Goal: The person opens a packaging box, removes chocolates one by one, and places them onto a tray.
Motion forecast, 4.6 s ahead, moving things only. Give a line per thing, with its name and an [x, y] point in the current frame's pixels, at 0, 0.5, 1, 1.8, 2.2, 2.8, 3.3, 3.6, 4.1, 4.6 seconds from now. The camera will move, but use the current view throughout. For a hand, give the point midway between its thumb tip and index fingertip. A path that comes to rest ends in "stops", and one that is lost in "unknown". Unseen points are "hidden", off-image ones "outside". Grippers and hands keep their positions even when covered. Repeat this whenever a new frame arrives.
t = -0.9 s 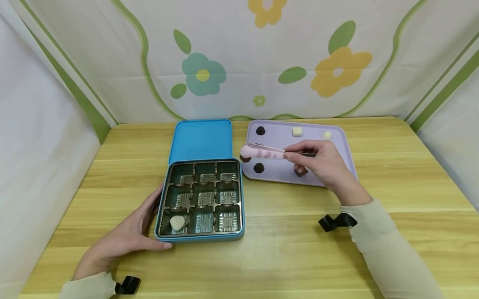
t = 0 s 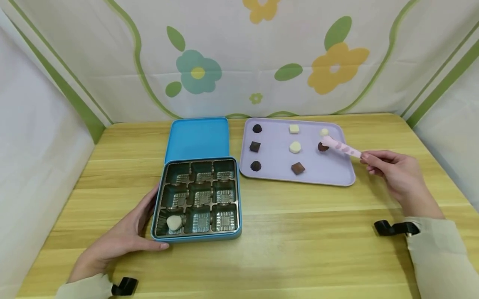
pink tongs: [344, 148] [351, 150] [348, 151] [349, 146] [334, 139] [266, 152] [213, 188] [192, 217] [182, 215] hidden
right hand: [367, 155] [374, 157] [372, 158] [372, 153] [353, 147] [287, 158] [232, 189] [206, 214] [189, 214] unknown

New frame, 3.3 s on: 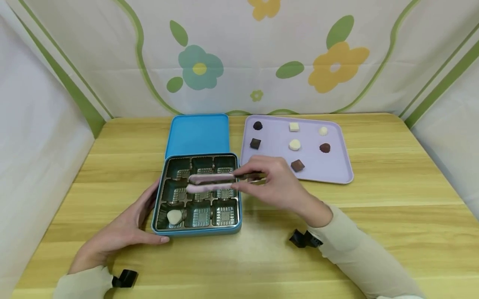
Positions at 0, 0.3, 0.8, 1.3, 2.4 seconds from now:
pink tongs: [214, 183] [194, 211] [183, 210] hidden [222, 182]
white heart-shaped chocolate: [174, 217] [174, 217] hidden hidden [204, 182]
right hand: [233, 185] [207, 208] [190, 208] unknown

